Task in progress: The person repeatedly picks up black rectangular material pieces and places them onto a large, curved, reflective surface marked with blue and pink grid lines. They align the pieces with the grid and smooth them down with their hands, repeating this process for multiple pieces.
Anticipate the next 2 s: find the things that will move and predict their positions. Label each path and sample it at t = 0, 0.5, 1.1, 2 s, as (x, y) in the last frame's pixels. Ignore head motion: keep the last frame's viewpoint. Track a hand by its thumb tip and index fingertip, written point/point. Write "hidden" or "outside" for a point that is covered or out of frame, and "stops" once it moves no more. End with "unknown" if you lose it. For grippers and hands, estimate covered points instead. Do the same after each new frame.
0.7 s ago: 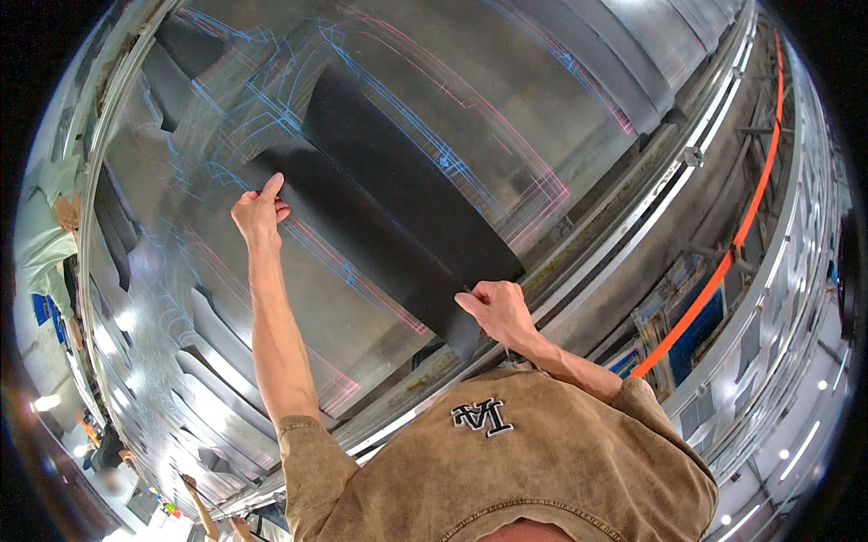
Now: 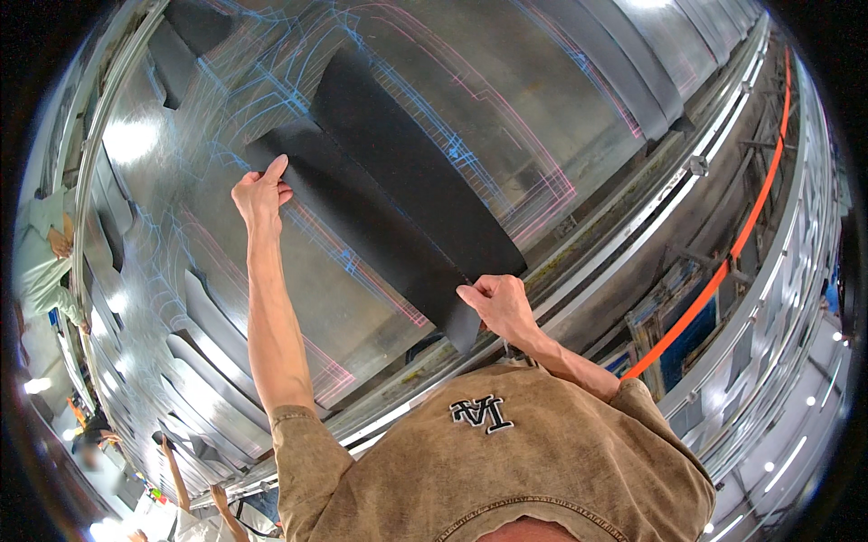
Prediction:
left hand: (283, 157)/(276, 173) (286, 158)/(280, 178) (289, 157)/(284, 177) (295, 159)/(258, 160)

